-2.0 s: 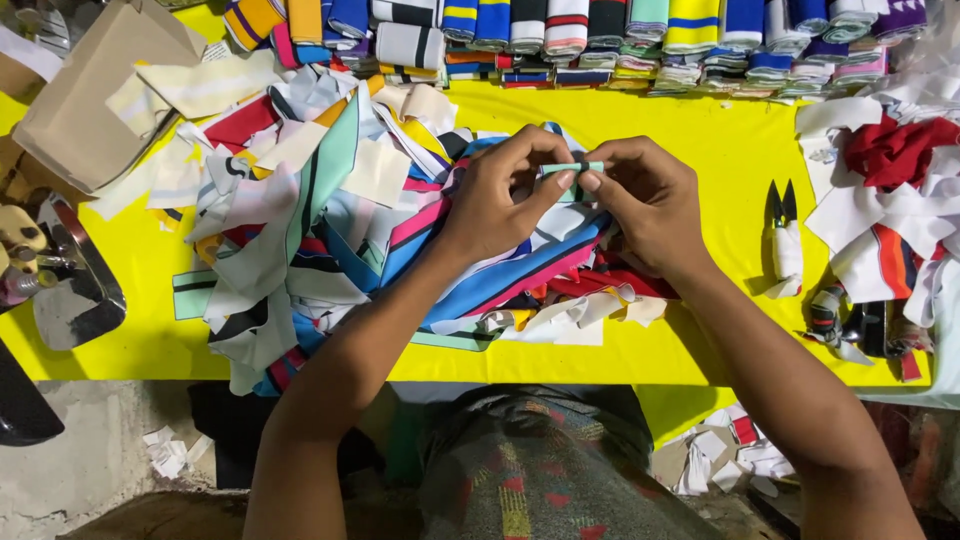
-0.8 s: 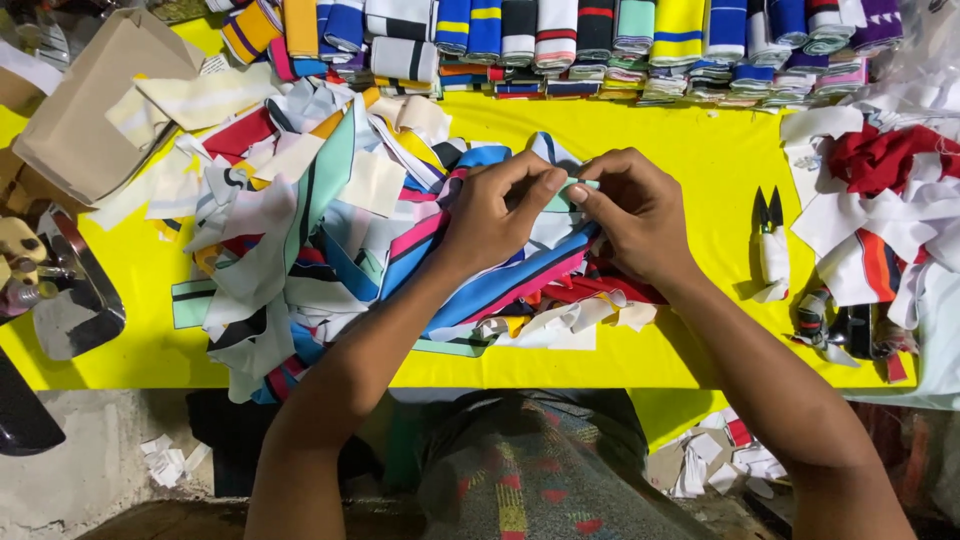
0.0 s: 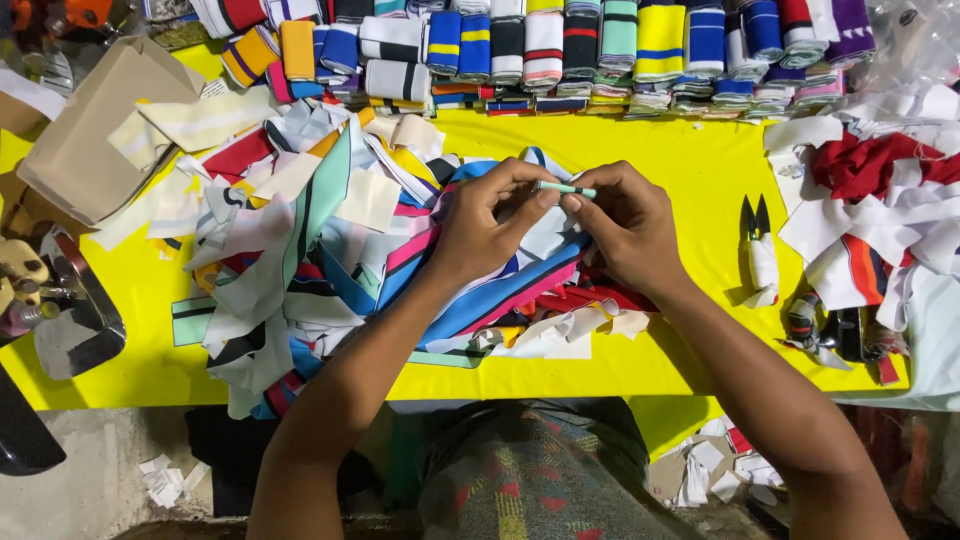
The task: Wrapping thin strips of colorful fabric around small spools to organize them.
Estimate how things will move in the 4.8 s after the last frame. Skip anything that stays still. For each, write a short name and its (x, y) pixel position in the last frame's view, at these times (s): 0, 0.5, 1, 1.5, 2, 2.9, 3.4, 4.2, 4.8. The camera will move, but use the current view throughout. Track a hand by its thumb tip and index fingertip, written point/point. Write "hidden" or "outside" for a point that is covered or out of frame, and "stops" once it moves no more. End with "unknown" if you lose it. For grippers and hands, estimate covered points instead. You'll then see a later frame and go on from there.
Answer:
left hand: (551, 189)/(559, 181) (541, 184)/(558, 176) (544, 192)/(556, 180) (525, 189)/(549, 186) (552, 200)/(551, 177) (550, 186)/(556, 179) (548, 189)/(553, 180) (543, 200)/(552, 191) (547, 190)/(556, 187)
right hand: (576, 200)/(574, 185) (586, 195)/(579, 176) (584, 199)/(579, 178) (588, 197)/(574, 192) (571, 200)/(568, 168) (571, 195)/(564, 178) (577, 199)/(570, 177) (602, 202)/(568, 185) (574, 193)/(571, 184)

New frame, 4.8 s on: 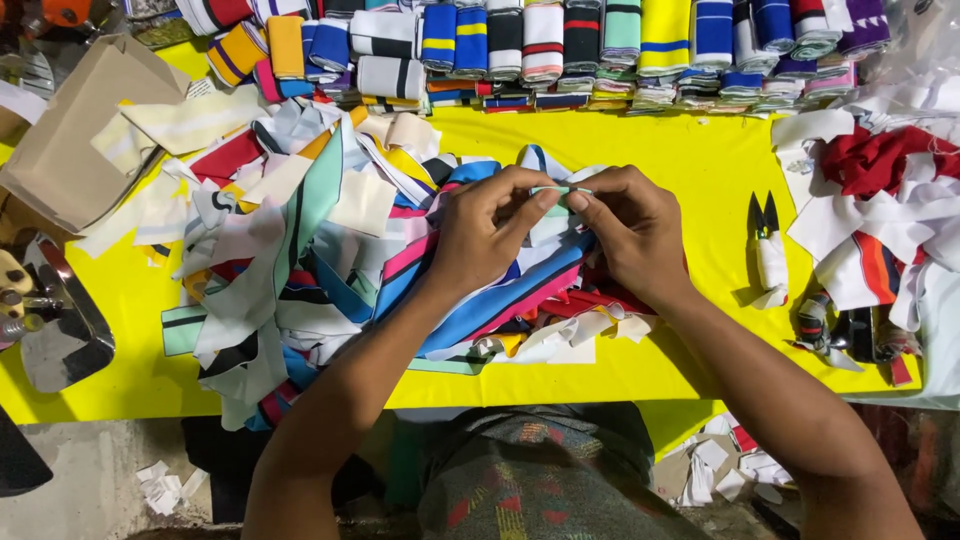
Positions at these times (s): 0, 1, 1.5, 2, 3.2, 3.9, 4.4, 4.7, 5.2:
mint green fabric strip roll with black stripe: (559, 195) (569, 187) (601, 175) (683, 66) (561, 180) (557, 181) (559, 188) (557, 195) (556, 185)
left hand: (549, 190)/(558, 186) (555, 203)/(556, 185) (567, 211)/(571, 196) (529, 254)/(574, 207) (545, 189)/(548, 172) (547, 187)/(550, 174) (538, 188)/(557, 175) (519, 184)/(554, 172) (544, 194)/(542, 144)
right hand: (576, 191)/(573, 183) (578, 196)/(571, 185) (608, 174)/(609, 158) (688, 80)/(696, 77) (573, 197)/(564, 180) (570, 197)/(562, 175) (582, 197)/(573, 176) (588, 203)/(570, 179) (572, 202)/(560, 180)

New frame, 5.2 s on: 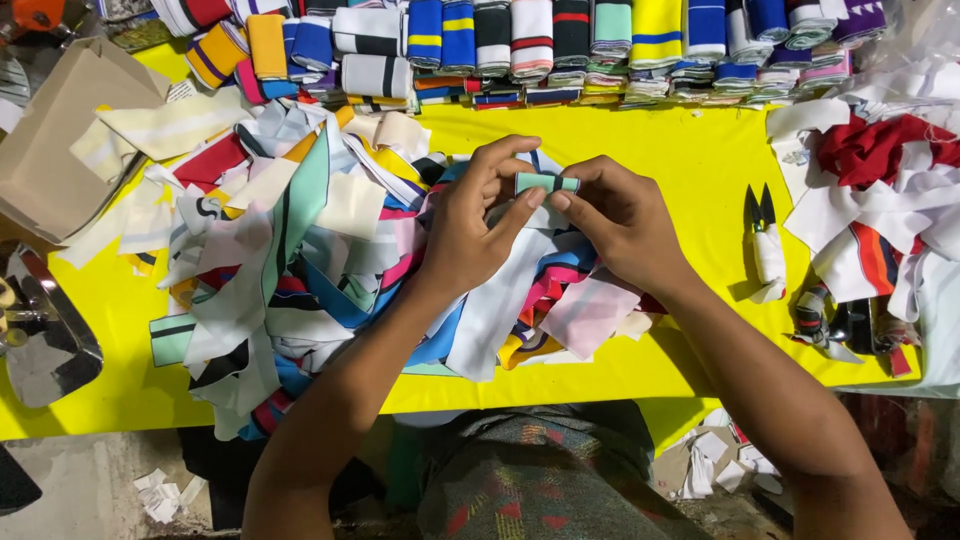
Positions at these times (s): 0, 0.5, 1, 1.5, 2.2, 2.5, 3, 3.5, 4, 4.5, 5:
left hand: (533, 194)/(530, 143) (542, 191)/(537, 160) (541, 190)/(540, 177) (536, 187)/(542, 176) (522, 190)/(537, 176) (515, 185)/(538, 177) (537, 195)/(541, 173) (537, 187)/(542, 180) (539, 190)/(543, 180) (545, 199)/(544, 177) (533, 189)/(544, 173)

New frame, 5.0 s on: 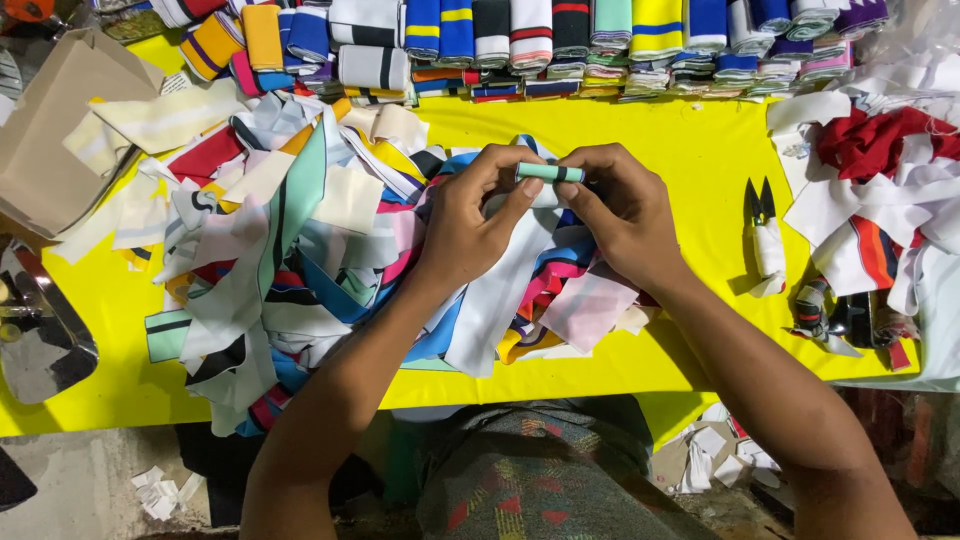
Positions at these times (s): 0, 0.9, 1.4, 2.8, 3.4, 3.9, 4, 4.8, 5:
left hand: (532, 180)/(543, 165) (538, 187)/(546, 162) (538, 184)/(545, 171) (533, 182)/(540, 166) (505, 172)/(537, 168) (530, 184)/(539, 162) (530, 185)/(538, 159) (536, 186)/(539, 163) (525, 180)/(535, 159)
right hand: (570, 188)/(560, 162) (592, 192)/(559, 153) (568, 180)/(556, 162) (570, 188)/(562, 162) (582, 186)/(565, 168) (576, 179)/(555, 154) stops

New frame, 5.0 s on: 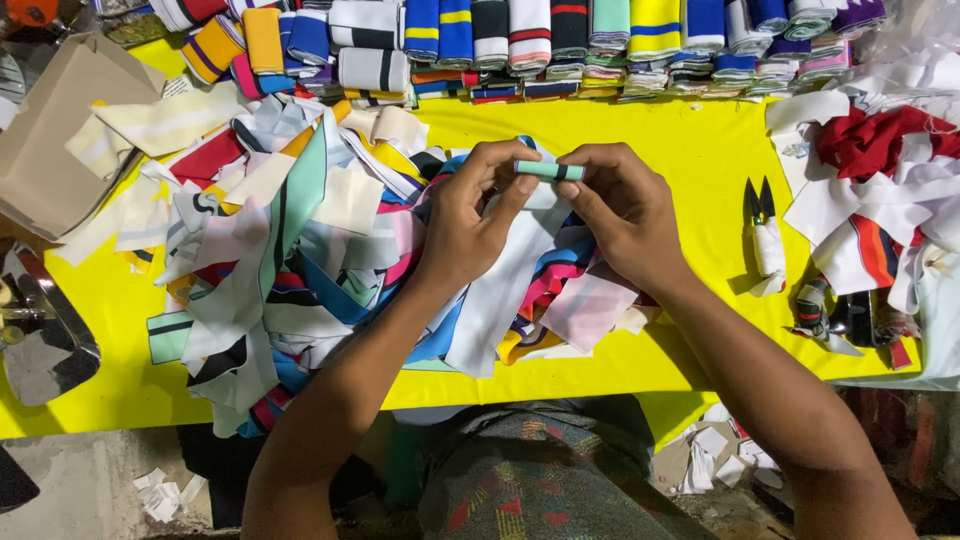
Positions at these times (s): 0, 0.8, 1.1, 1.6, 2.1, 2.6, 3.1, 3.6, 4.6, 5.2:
left hand: (523, 180)/(533, 160) (535, 189)/(539, 169) (537, 188)/(536, 159) (538, 188)/(543, 179) (533, 186)/(539, 173) (516, 186)/(535, 170) stops

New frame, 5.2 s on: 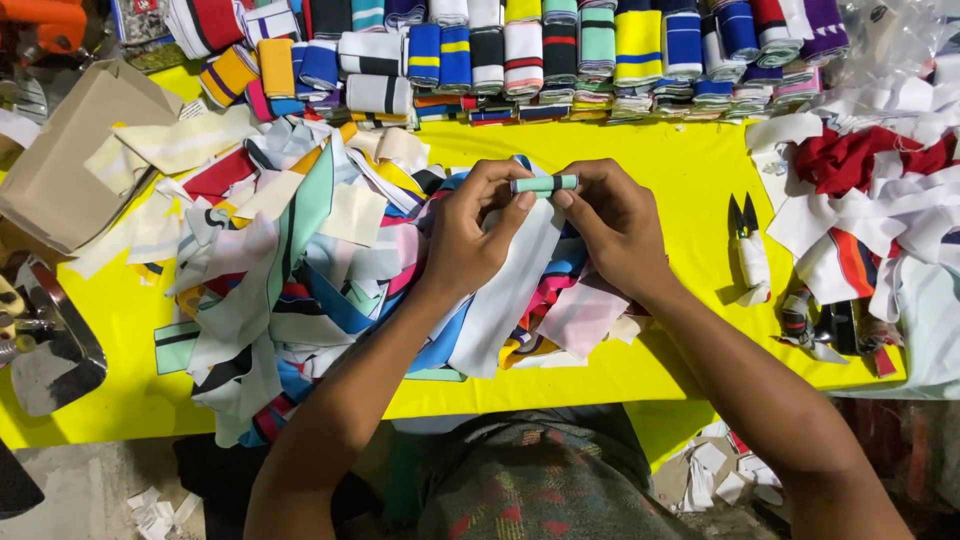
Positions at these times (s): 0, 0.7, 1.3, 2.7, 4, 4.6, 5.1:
left hand: (529, 195)/(533, 177) (522, 190)/(532, 168) (524, 199)/(526, 169) (532, 206)/(535, 198) (525, 204)/(526, 175) (523, 201)/(526, 184) (531, 202)/(536, 192)

